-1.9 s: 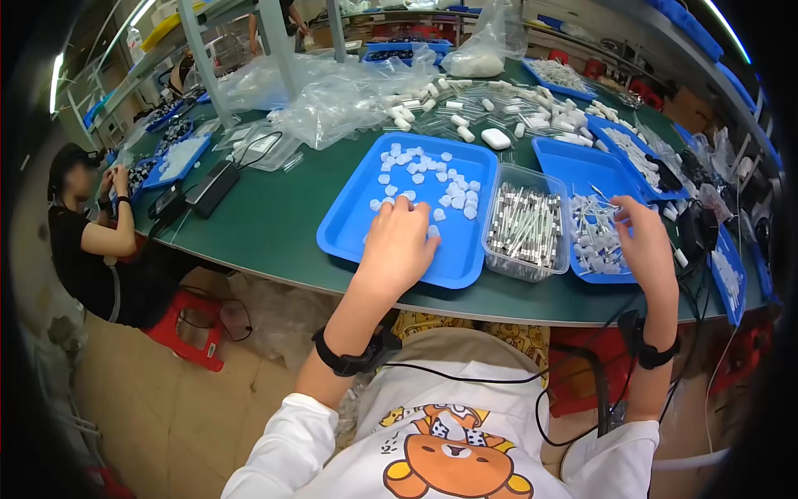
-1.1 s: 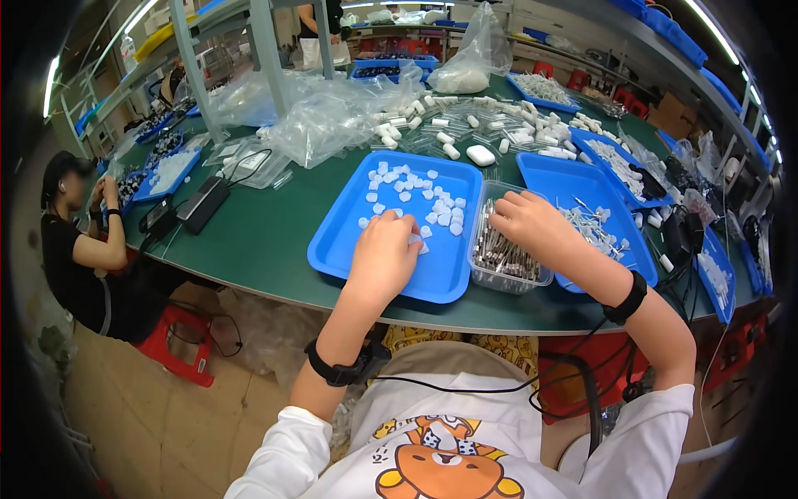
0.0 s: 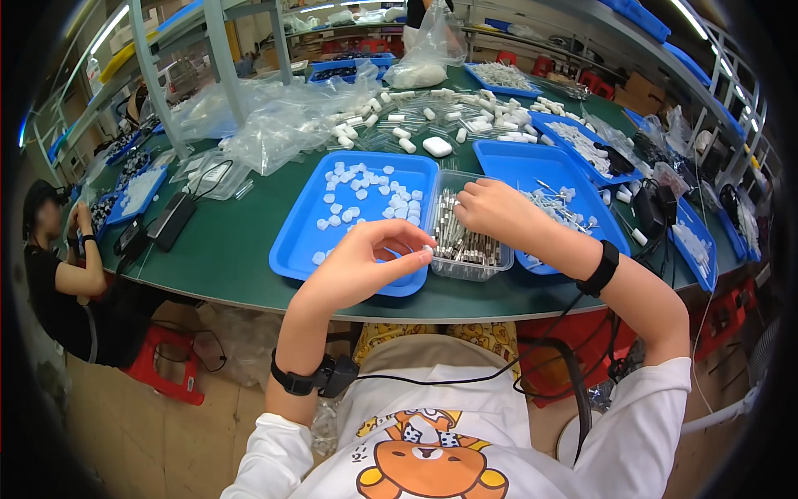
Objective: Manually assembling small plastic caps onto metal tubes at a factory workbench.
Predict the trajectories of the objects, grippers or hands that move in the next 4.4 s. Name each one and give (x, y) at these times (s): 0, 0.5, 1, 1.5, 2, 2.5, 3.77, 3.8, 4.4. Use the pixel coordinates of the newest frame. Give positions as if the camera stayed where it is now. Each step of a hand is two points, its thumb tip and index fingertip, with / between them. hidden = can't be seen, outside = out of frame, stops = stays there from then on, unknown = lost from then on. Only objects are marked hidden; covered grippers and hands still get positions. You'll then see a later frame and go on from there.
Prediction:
translucent white plastic cap: (428, 251) (446, 257) (478, 318) (500, 351) (500, 357) (500, 349) (492, 351) (492, 351) (491, 338)
thin tube with metal end: hidden (486, 192) (601, 318) (588, 364) (583, 392) (574, 391) (567, 387) (567, 387) (558, 384)
left hand: (429, 258)/(429, 249) (437, 256)/(453, 243) (471, 328)/(478, 295) (492, 367)/(504, 327) (489, 372)/(506, 337) (490, 357)/(507, 335) (480, 353)/(503, 340) (483, 351)/(501, 341) (479, 346)/(497, 326)
right hand: (477, 215)/(475, 214) (507, 191)/(504, 187) (554, 339)/(576, 298) (541, 384)/(552, 366) (534, 388)/(561, 386) (518, 388)/(549, 380) (529, 391)/(534, 365) (529, 390)/(534, 364) (523, 384)/(532, 353)

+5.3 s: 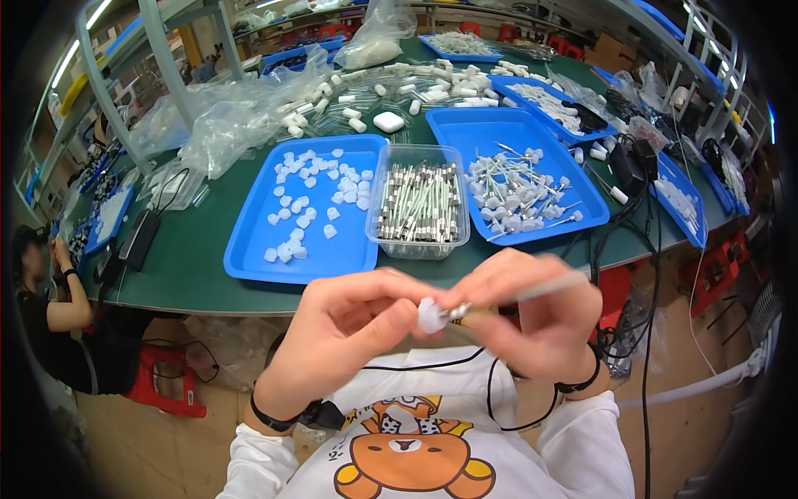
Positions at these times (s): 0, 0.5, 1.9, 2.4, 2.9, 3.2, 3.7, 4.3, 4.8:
translucent white plastic cap: (430, 316) (435, 292) (440, 308) (450, 320) hidden hidden hidden hidden hidden
thin tube with metal end: (514, 297) (477, 254) (488, 256) (488, 264) hidden hidden hidden hidden hidden
translucent white plastic cap: hidden hidden hidden hidden hidden (311, 226) (363, 221) (401, 287) (376, 304)
thin tube with metal end: hidden hidden hidden hidden hidden hidden (431, 229) (454, 327) (486, 356)
left hand: (413, 317)/(435, 293) (426, 308)/(429, 269) (422, 314)/(425, 292) (425, 315)/(419, 280) (313, 236)/(303, 220) (318, 230)/(312, 214) (366, 241)/(359, 207) (398, 315)/(397, 267) (398, 308)/(414, 288)
right hand: (471, 322)/(469, 297) (473, 273)/(454, 256) (462, 292)/(456, 276) (467, 292)/(458, 280) (474, 186)/(463, 172) (432, 214)/(421, 212) (447, 235)/(440, 218) (466, 317)/(446, 315) (460, 367)/(456, 331)

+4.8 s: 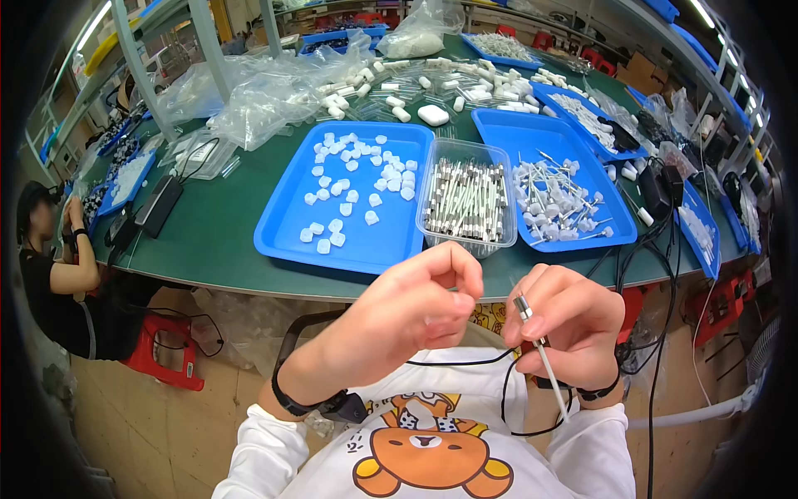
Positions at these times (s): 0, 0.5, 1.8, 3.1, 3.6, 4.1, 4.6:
translucent white plastic cap: (443, 297) (415, 312) (449, 282) (455, 281) (455, 285) (457, 275) (504, 316)
thin tube with metal end: (542, 354) (525, 359) (561, 347) (549, 342) (555, 343) (586, 354) (598, 367)
left hand: (462, 303)/(474, 284) (484, 330)/(483, 309) (463, 301)/(477, 195) (470, 296)/(488, 215) (468, 294)/(475, 206) (433, 269)/(469, 244) (488, 335)/(498, 286)
right hand: (513, 365)/(521, 329) (491, 360)/(494, 344) (513, 351)/(520, 343) (501, 342)/(503, 328) (502, 347)/(505, 333) (525, 346)/(547, 342) (534, 368)/(585, 351)

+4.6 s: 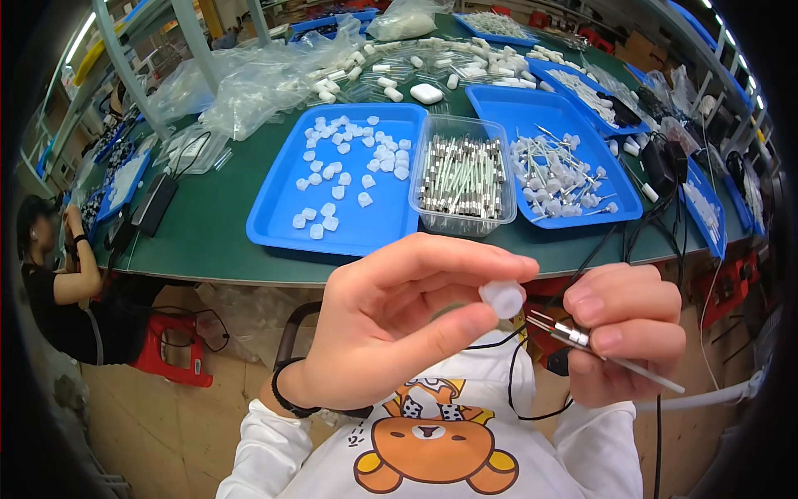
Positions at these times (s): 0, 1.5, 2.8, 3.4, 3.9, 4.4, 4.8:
translucent white plastic cap: (503, 298) (508, 322) (506, 356) (509, 291) (498, 295) (492, 299) (479, 287)
thin tube with metal end: (608, 356) (586, 384) (588, 392) (563, 236) (541, 239) (554, 251) (540, 245)
left hand: (485, 320)/(494, 265) (507, 343)/(490, 297) (509, 381)/(507, 333) (488, 324)/(494, 260) (476, 303)/(494, 263) (478, 304)/(493, 261) (466, 290)/(476, 254)
right hand: (538, 356)/(594, 337) (528, 374)/(572, 361) (535, 382)/(549, 363) (543, 268)/(532, 240) (533, 266)/(515, 245) (526, 287)/(511, 271) (503, 281)/(491, 260)

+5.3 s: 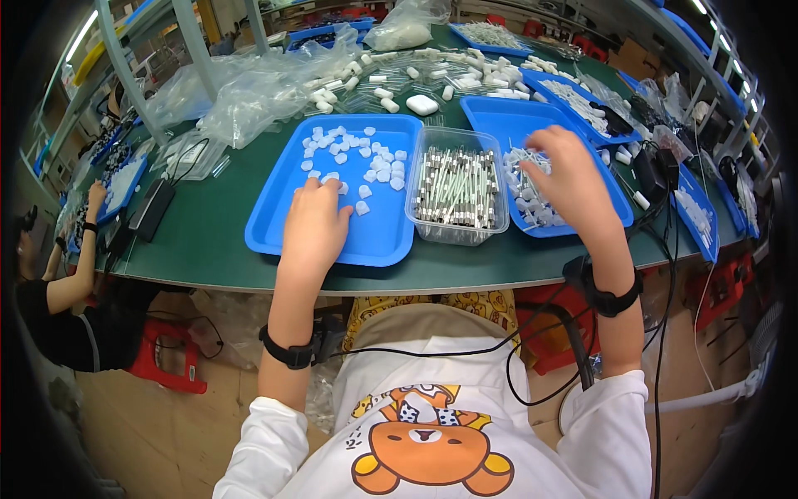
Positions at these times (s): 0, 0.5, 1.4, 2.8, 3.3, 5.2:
translucent white plastic cap: hidden (340, 185) (456, 249) (463, 319) (488, 325) (487, 332)
thin tube with metal end: hidden hidden (548, 333) (600, 337) (591, 372) (576, 388)
left hand: (341, 207)/(336, 187) (349, 189)/(347, 177) (437, 248)/(454, 225) (482, 350)/(457, 280) (485, 360)/(471, 292) (471, 358)/(472, 309)
right hand: (535, 164)/(536, 150) (451, 204)/(445, 194) (531, 328)/(526, 311) (537, 349)/(568, 317) (529, 369)/(559, 349) (522, 377)/(550, 364)

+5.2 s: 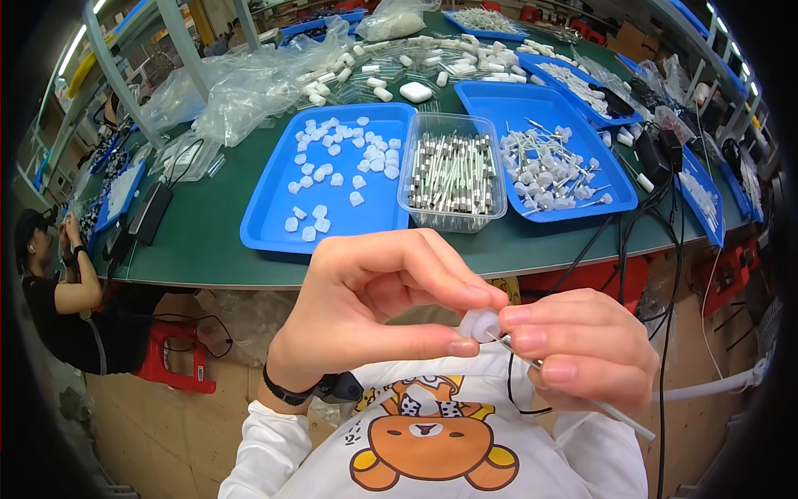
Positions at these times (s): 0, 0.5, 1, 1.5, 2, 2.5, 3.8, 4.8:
translucent white plastic cap: (480, 326) (478, 329) (481, 329) (487, 339) (499, 324) (497, 310) hidden hidden
thin tube with metal end: (576, 388) (579, 386) (581, 387) (586, 377) (560, 264) (545, 253) hidden hidden
left hand: (464, 354)/(461, 302) (466, 351)/(464, 301) (461, 353)/(481, 307) (475, 364)/(479, 321) (472, 339)/(482, 299) (472, 314)/(479, 288) (341, 218)/(341, 198) (414, 222)/(415, 178)
right hand: (518, 375)/(546, 362) (522, 383)/(528, 360) (517, 376)/(529, 357) (513, 363)/(526, 348) (541, 296)/(530, 263) (542, 278)/(521, 249) (473, 164)/(448, 159) (497, 181)/(495, 160)

